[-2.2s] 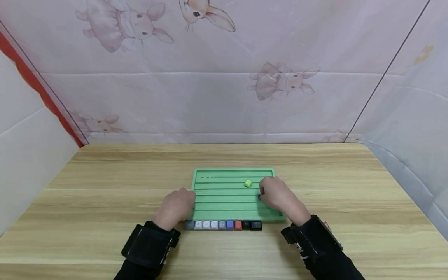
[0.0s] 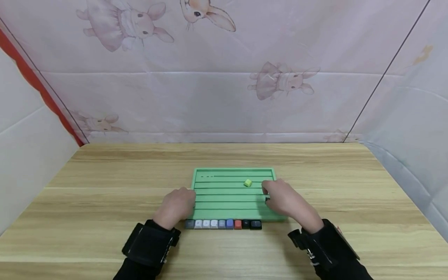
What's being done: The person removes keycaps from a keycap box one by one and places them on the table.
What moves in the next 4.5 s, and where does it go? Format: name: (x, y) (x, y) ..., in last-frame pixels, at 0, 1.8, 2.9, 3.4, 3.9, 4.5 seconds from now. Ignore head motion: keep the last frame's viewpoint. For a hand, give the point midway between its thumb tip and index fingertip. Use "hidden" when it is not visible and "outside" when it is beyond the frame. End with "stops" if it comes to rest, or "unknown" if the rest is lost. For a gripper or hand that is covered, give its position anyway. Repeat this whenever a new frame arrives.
grey keycap: (267, 200) (269, 210) (267, 225) stops
right hand: (264, 200) (264, 214) (265, 224) (265, 224) (263, 223) (261, 223)

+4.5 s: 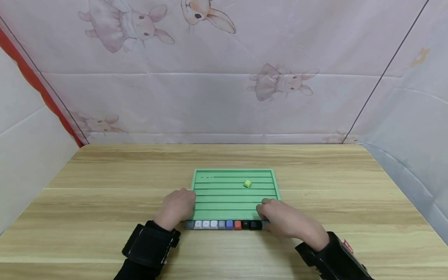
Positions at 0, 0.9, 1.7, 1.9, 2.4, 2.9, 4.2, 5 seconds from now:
right hand: (261, 223) (259, 216) (256, 200) (254, 195) (250, 181) stops

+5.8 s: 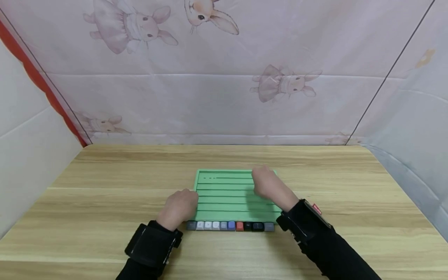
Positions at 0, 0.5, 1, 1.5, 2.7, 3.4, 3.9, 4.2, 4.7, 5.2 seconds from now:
right hand: (256, 187) (260, 194) (265, 201) (269, 207) (277, 219) (278, 226) (278, 229) (277, 228) (280, 226) (278, 224)

